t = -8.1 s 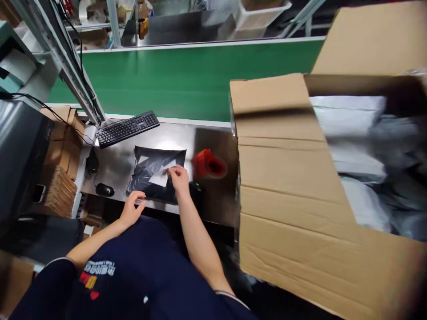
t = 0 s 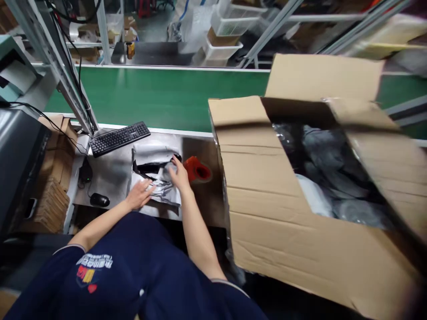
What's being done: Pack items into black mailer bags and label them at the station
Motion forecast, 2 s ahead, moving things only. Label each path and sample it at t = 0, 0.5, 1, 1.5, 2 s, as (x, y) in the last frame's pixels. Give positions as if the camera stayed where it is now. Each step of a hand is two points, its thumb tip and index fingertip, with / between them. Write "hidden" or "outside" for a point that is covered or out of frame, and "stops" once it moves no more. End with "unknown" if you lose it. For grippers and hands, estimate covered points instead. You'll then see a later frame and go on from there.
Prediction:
white plastic package: (156, 173) (158, 173) (154, 166) (160, 169) (157, 159)
left hand: (149, 197)/(155, 188) (148, 163)/(145, 164) (179, 172)/(176, 162) (137, 200)/(141, 189) (136, 189)/(141, 178)
right hand: (170, 168)/(171, 158) (156, 200)/(165, 186) (141, 186)/(141, 187) (172, 189)/(163, 192) (169, 181)/(180, 175)

